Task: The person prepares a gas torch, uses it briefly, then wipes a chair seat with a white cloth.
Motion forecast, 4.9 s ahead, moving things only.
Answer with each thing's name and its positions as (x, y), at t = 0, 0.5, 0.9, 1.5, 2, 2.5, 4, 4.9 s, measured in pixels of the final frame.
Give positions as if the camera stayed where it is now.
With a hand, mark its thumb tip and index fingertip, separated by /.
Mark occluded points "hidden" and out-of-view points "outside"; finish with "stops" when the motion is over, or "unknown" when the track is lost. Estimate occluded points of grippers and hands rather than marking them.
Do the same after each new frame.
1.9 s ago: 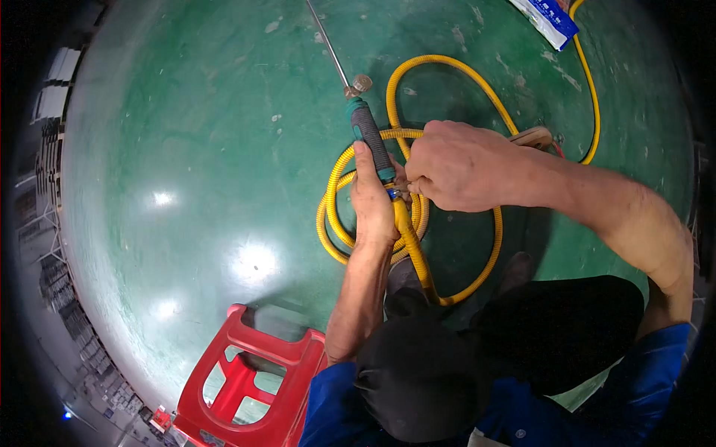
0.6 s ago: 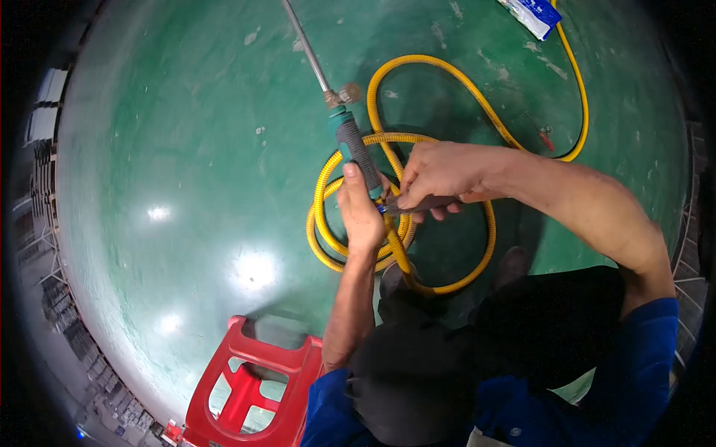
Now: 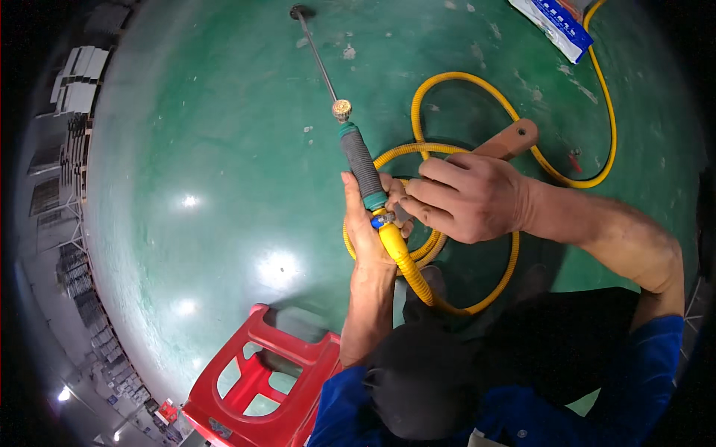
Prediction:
gas torch with green-grey handle: (347, 127) (336, 131) (336, 131) (347, 129) (352, 131) (359, 123) (346, 125) (360, 119)
putty knife with wooden handle: (487, 153) (468, 147) (468, 152) (485, 157) (508, 166) (519, 166) (511, 162) (508, 182)
left hand: (337, 177)/(383, 189) (329, 180)/(369, 191) (329, 181)/(370, 192) (340, 175)/(385, 186) (347, 173)/(392, 186) (361, 171)/(400, 182) (341, 179)/(393, 192) (348, 171)/(396, 179)
right hand: (434, 209)/(413, 196) (405, 218)/(406, 206) (407, 224)/(414, 211) (420, 222)/(430, 213) (421, 215)/(425, 209) (431, 213)/(441, 209) (435, 221)/(427, 204) (431, 238)/(425, 211)

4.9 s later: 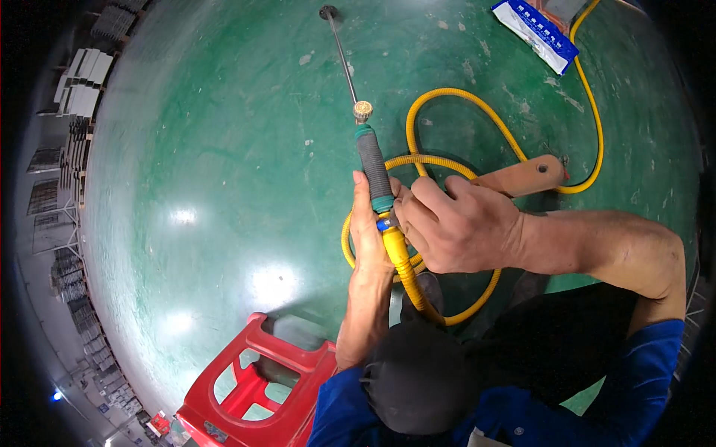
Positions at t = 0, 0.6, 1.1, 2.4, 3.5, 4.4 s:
gas torch with green-grey handle: (364, 129) (351, 127) (368, 126) (367, 127) (554, 120) (436, 143)
yellow gas hose: (412, 145) (412, 145) (412, 145) (412, 145) (433, 152) (432, 157)
putty knife with wooden handle: (496, 183) (508, 185) (525, 192) (542, 200) (575, 204) (575, 204)
left hand: (352, 174)/(395, 183) (347, 175)/(392, 193) (369, 179)/(406, 203) (365, 178)/(404, 194) (504, 225)/(492, 221) (434, 183)/(443, 192)
right hand: (427, 232)/(421, 208) (431, 230)/(437, 223) (442, 231)/(447, 228) (538, 206)/(535, 201) (575, 77)/(560, 103) (485, 107)/(467, 111)

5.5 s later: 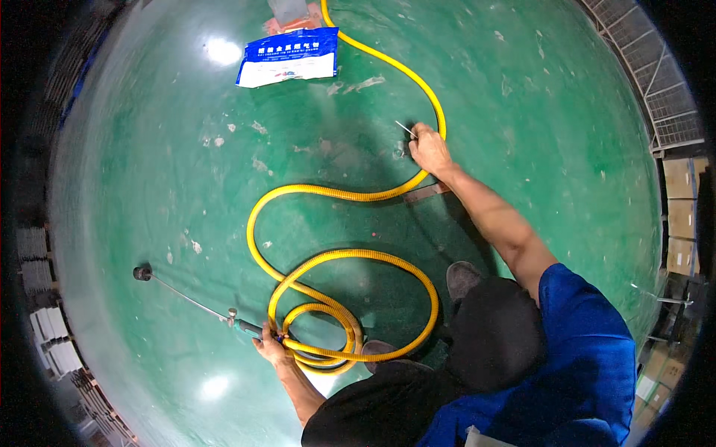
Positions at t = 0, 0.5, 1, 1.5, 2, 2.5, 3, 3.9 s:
gas torch with green-grey handle: (235, 323) (241, 309) (269, 295) (242, 285) (246, 293) (255, 295) (256, 305) (183, 339)
small red screwdriver: (411, 133) (409, 152) (440, 148) (411, 142) (387, 167) (258, 264) (260, 286) hidden
left hand: (264, 323)/(262, 326) (271, 309)/(265, 314) (303, 299)/(294, 302) (268, 289)/(270, 297) (251, 298)/(271, 301) (278, 303)/(290, 302) (280, 313)/(291, 311) (222, 335)/(216, 330)
right hand: (414, 142)/(415, 133) (407, 159)/(409, 151) (438, 150)/(436, 150) (401, 151)/(405, 153) (373, 175)/(380, 169) (254, 281)/(268, 267) (268, 302)/(263, 278) (415, 215)/(407, 189)

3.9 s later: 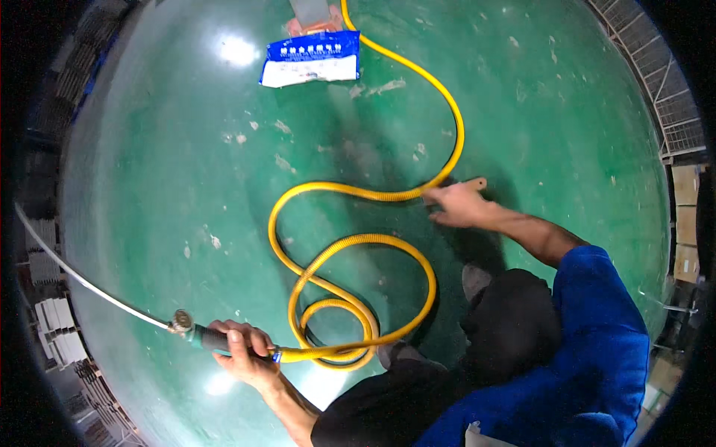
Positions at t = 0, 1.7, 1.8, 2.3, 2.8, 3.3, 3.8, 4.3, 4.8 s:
gas torch with green-grey handle: (190, 332) (221, 304) (221, 303) (224, 303) (202, 334) (166, 366) (155, 365) (125, 386) outside
small red screwdriver: hidden (222, 263) (223, 264) (385, 216) (428, 225) (415, 216) (418, 217) (423, 219) (429, 221)
left hand: (232, 330)/(225, 325) (273, 303)/(265, 302) (273, 303)/(264, 302) (272, 302)/(265, 304) (216, 320)/(220, 321) (173, 370)/(176, 341) (148, 370)/(158, 350) (99, 401)/(103, 380) unknown
right hand: (433, 217)/(425, 191) (226, 288)/(240, 281) (226, 290)/(238, 281) (392, 224)/(393, 221) (433, 226)/(433, 220) (426, 220)/(417, 211) (430, 222)/(422, 209) (396, 209)/(394, 202) (590, 331)/(592, 332)

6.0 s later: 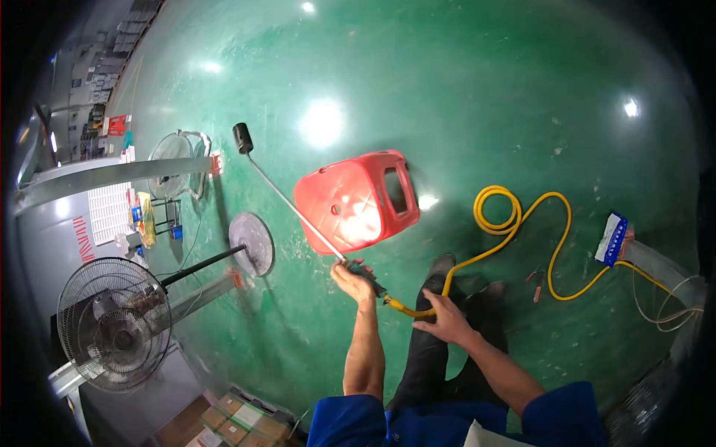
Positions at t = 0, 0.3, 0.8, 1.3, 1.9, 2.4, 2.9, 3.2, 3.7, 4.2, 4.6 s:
gas torch with green-grey handle: (347, 263) (358, 256) (368, 238) (369, 236) (351, 236) (341, 227) stops
left hand: (337, 265)/(344, 260) (346, 257)/(355, 251) (355, 235)/(359, 244) (364, 235)/(361, 241) (349, 233)/(347, 240) (345, 249)/(335, 247) (360, 316)/(352, 313) (437, 348)/(430, 339) (513, 355)/(508, 349) (537, 411)/(529, 403) (540, 445)/(530, 445)
right hand: (417, 324)/(429, 292) (393, 301)/(399, 293) (394, 283)/(400, 279) (387, 284)/(394, 278) (394, 291)/(404, 266) (423, 295)/(432, 280) (547, 334)/(547, 332) (626, 349)/(620, 350) (651, 382)/(647, 377) unknown

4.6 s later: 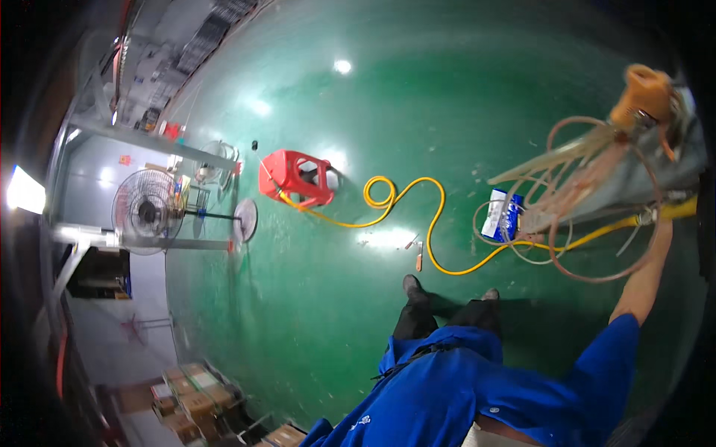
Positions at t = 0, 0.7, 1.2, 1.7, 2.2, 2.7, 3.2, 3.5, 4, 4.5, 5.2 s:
left hand: (373, 392)/(370, 395) (409, 410)/(416, 413) (359, 383)/(370, 383) (327, 402)/(335, 399) (265, 416)/(269, 414) (224, 426)/(227, 428) (243, 432)/(240, 436) (247, 427)/(248, 429) (257, 436)/(261, 440) (254, 436)/(257, 439) (225, 415)/(227, 416)
right hand: (664, 185)/(669, 180) (630, 212)/(634, 209) (422, 273)/(429, 275) (268, 283)/(272, 279) (255, 341)/(257, 338) (221, 372)/(224, 371) (228, 380)/(229, 380) (223, 393)/(225, 392) (224, 397)/(225, 396) (224, 401)/(227, 400) (224, 409)/(223, 403)

